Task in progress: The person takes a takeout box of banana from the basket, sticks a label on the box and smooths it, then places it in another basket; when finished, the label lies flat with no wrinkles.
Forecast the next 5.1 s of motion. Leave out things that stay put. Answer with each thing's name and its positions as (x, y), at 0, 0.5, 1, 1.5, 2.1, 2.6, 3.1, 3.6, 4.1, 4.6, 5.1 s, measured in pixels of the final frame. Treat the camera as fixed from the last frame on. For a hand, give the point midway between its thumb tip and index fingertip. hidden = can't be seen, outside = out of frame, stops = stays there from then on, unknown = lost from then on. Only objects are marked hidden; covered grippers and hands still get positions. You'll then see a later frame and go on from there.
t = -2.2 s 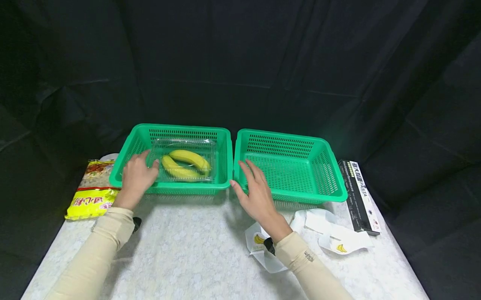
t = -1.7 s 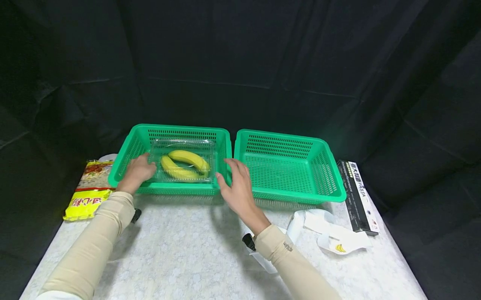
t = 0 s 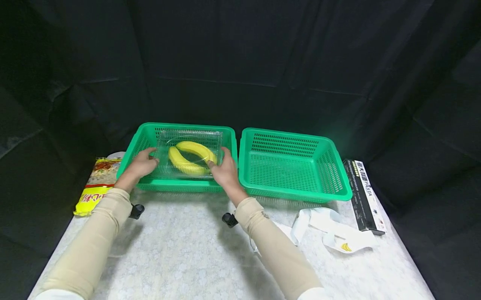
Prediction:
clear plastic takeout box of bananas: (189, 154) (204, 153) (208, 181) (208, 210) (212, 222) stops
left hand: (170, 153) (180, 154) (185, 176) (179, 208) (190, 216) (191, 212) (192, 212) (191, 212) (187, 207) (272, 265) (269, 266)
right hand: (227, 153) (245, 157) (255, 186) (252, 219) (256, 224) (256, 218) (257, 218) (256, 219) (279, 223) (267, 238) (266, 247)

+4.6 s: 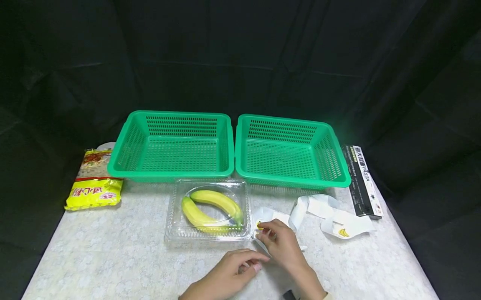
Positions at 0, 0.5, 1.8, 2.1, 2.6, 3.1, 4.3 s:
white label with banana picture: (259, 229) (259, 232) (259, 232) (259, 232) (258, 233) (260, 233) (266, 217)
right hand: (266, 228) (264, 236) (265, 237) (265, 232) (263, 237) (268, 236) (278, 209)

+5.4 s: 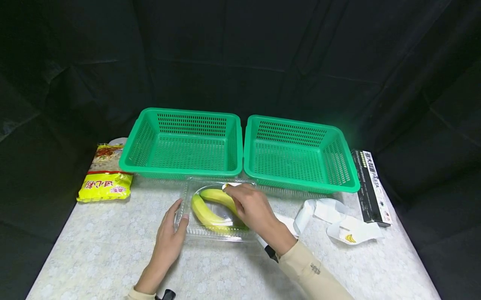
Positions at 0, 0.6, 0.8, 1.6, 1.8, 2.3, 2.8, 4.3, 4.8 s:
white label with banana picture: (228, 189) (226, 194) (225, 194) (225, 197) (225, 197) (226, 197) (231, 198) stops
right hand: (239, 191) (236, 197) (236, 198) (234, 202) (234, 201) (232, 208) (233, 218) (220, 208) (220, 225)

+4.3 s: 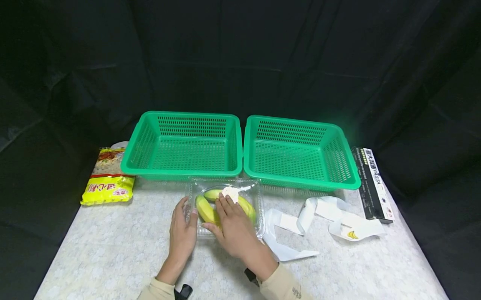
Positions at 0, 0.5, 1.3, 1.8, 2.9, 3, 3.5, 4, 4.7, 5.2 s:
clear plastic takeout box of bananas: (224, 208) (226, 209) (226, 209) (225, 209) (225, 209) (229, 211) (253, 199) (285, 152) (291, 155) (289, 157)
white label with banana picture: (231, 197) (231, 199) (231, 198) (231, 199) (232, 199) (237, 201) (262, 191) (295, 143) (300, 146) (298, 150)
left hand: (201, 200) (202, 200) (198, 200) (199, 201) (201, 201) (202, 203) (216, 195) (256, 148) (273, 146) (274, 152)
right hand: (221, 208) (221, 225) (269, 203) (269, 203) (270, 206) (272, 208) (305, 204) (335, 155) (332, 154) (326, 155)

